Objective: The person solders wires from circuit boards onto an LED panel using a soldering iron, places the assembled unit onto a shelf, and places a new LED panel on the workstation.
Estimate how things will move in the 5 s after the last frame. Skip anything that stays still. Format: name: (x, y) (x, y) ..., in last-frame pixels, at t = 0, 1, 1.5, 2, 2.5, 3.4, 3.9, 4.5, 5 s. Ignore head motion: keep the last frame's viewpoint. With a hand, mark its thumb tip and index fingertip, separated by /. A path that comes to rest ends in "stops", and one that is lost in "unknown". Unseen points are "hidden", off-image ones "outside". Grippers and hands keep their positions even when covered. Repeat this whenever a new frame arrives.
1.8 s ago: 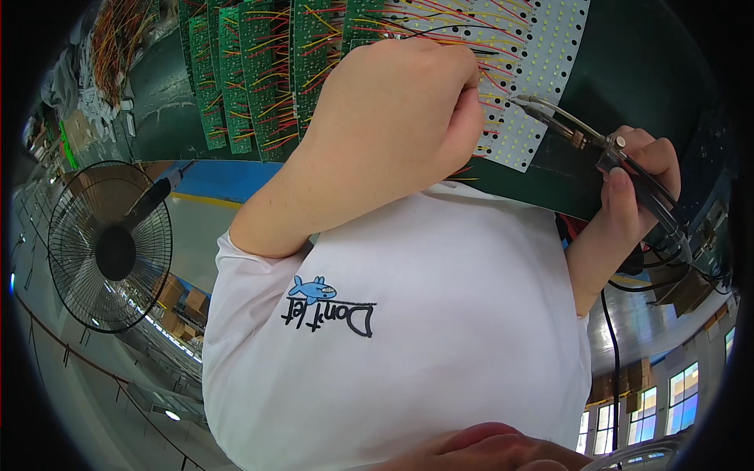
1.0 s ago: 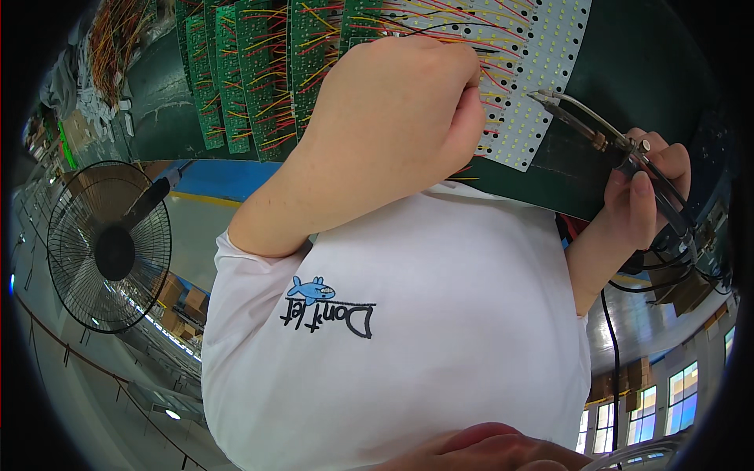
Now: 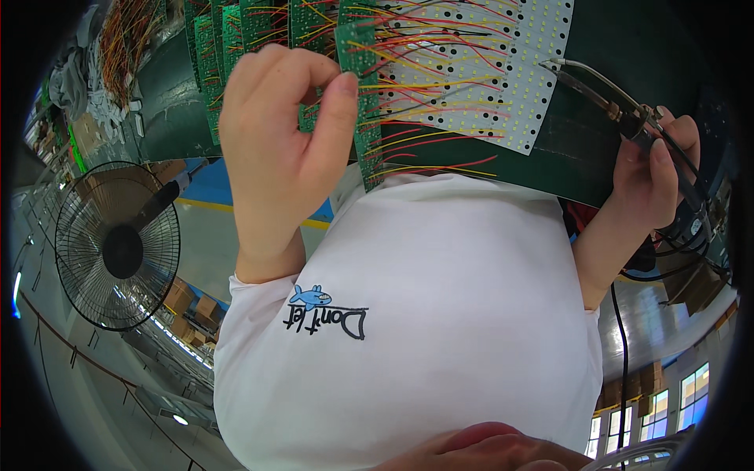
soldering iron: (636, 126) (633, 135) (611, 155) (609, 153) (609, 155) (609, 153) (637, 160) (642, 136) (640, 126)
green circuit board strip with wires: (363, 106) (351, 75) (344, 59) (344, 59) (344, 59) (344, 59) (344, 59) (355, 57) hidden
left hand: (345, 77)/(329, 80) (469, 88)/(477, 73) (466, 93)/(485, 76) (474, 96)/(481, 78) (473, 96)/(482, 79) (465, 96)/(484, 80) (467, 97)/(483, 79) (349, 106)/(352, 92) (426, 89)/(445, 83)
right hand: (657, 145)/(660, 141) (659, 162)/(661, 153) (624, 176)/(644, 164) (616, 178)/(642, 161) (614, 179)/(641, 163) (615, 175)/(640, 160) (659, 194)/(666, 177) (661, 163)/(665, 162) (659, 145)/(663, 143)

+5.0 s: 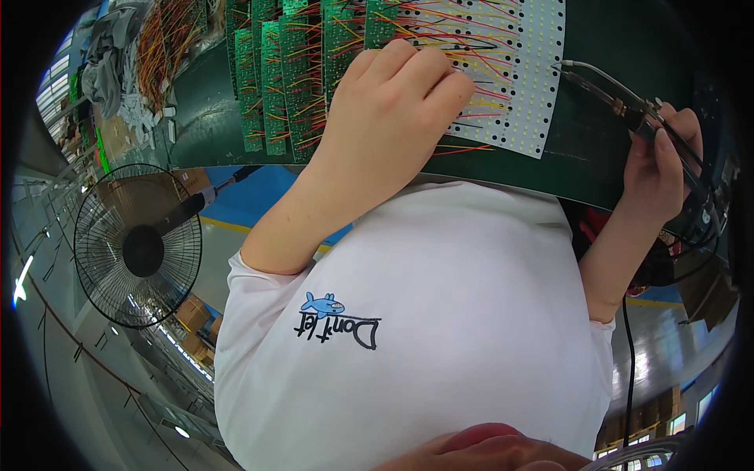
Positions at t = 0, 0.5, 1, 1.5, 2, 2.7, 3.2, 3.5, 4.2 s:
soldering iron: (639, 120) (637, 124) (613, 148) (608, 151) (603, 147) (626, 136) (618, 98) (616, 86) (615, 85)
left hand: (442, 101)/(458, 94) (464, 101)/(486, 91) (464, 104)/(483, 96) (475, 105)/(483, 93) (478, 103)/(483, 92) (475, 104)/(479, 93) (466, 86)/(467, 75) (486, 77)/(480, 67) (484, 73)/(477, 61)
right hand: (658, 135)/(662, 133) (657, 136)/(662, 136) (627, 155)/(642, 162) (622, 158)/(637, 166) (611, 153)/(630, 161) (635, 138)/(645, 147) (608, 82)/(634, 104) (627, 88)/(614, 82) (606, 84)/(623, 98)

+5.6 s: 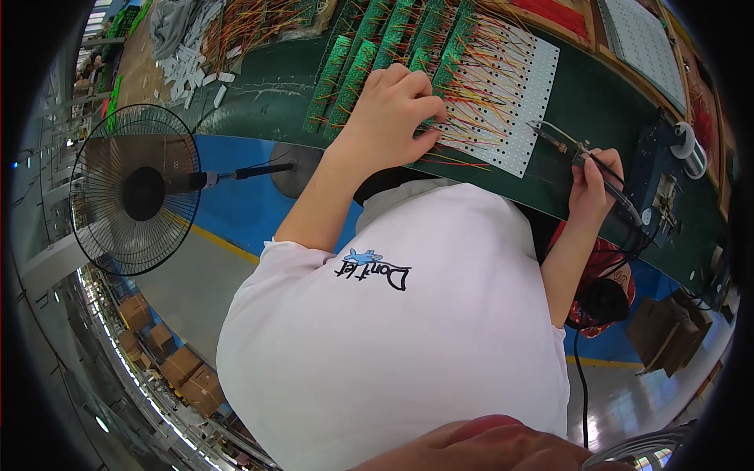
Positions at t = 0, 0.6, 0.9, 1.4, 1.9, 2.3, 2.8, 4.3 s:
soldering iron: (581, 157) (581, 160) (583, 162) (583, 164) (583, 163) (583, 166) (573, 175) (564, 176)
left hand: (432, 130)/(435, 121) (452, 142)/(453, 134) (425, 121)/(422, 105) (448, 126)/(453, 119) (472, 138)/(487, 134) (477, 145)/(486, 140) (487, 139)/(490, 134) (484, 141)/(488, 137)
right hand: (585, 160)/(593, 164) (588, 163)/(596, 167) (590, 164)/(596, 167) (590, 166)/(595, 170) (588, 164)/(595, 171) (589, 169)/(595, 173) (575, 174)/(586, 182) (566, 178)/(578, 185)

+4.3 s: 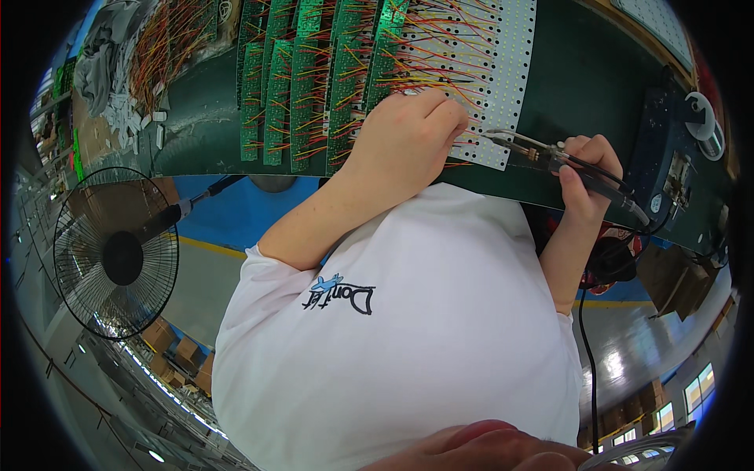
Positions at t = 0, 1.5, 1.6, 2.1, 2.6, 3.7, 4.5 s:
right hand: (560, 164)/(575, 170) (556, 169)/(572, 174) (554, 170)/(570, 174) (552, 168)/(569, 175) (577, 168)/(587, 171) (561, 173)/(578, 178) (550, 175)/(567, 177)

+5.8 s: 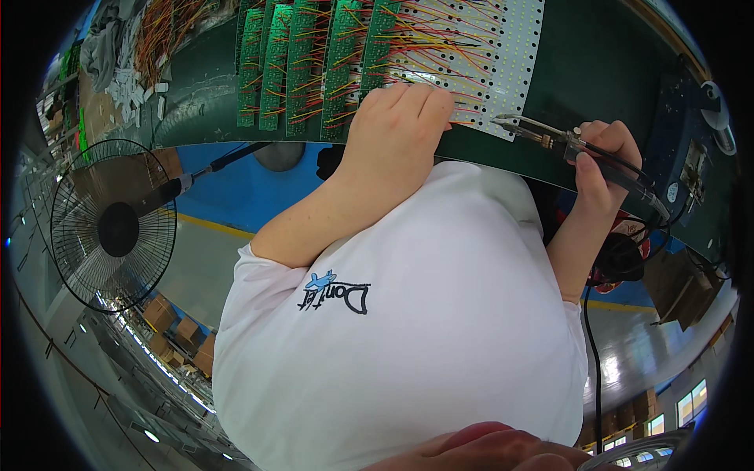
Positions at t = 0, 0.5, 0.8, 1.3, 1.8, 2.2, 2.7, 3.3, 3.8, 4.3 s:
left hand: (436, 122)/(439, 117) (437, 115)/(439, 111) (436, 116)/(443, 110) (435, 117)/(445, 110) (436, 118)/(441, 110) (444, 118)/(442, 112) (444, 133)/(449, 127) stops

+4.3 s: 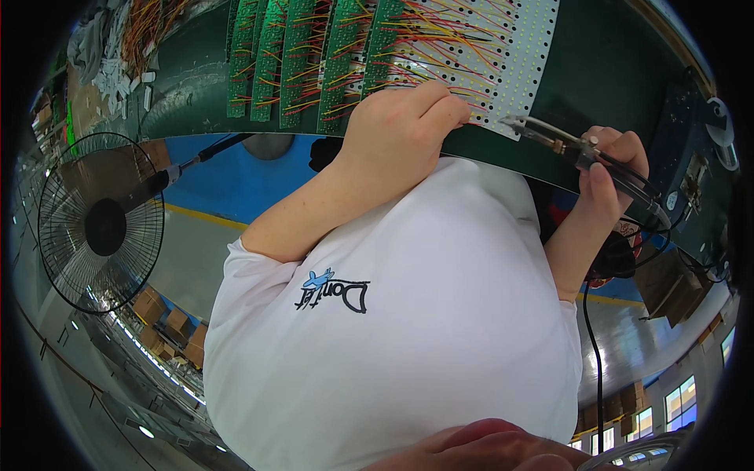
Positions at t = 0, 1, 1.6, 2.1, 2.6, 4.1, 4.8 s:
soldering iron: (586, 155) (686, 185) (685, 153) stops
white LED panel with wired circuit boards: (476, 37) (476, 37) (476, 37) outside outside hidden hidden
green circuit board strip with wires: hidden (380, 68) (380, 68) (327, 83) (326, 55) hidden hidden
left hand: (445, 122)/(456, 119) (443, 158)/(458, 130) (260, 102)/(255, 76) (432, 57)/(484, 65) outside unknown
right hand: (589, 161)/(601, 161) (702, 151)/(690, 135) (574, 108)/(558, 88) outside (591, 1)/outside unknown

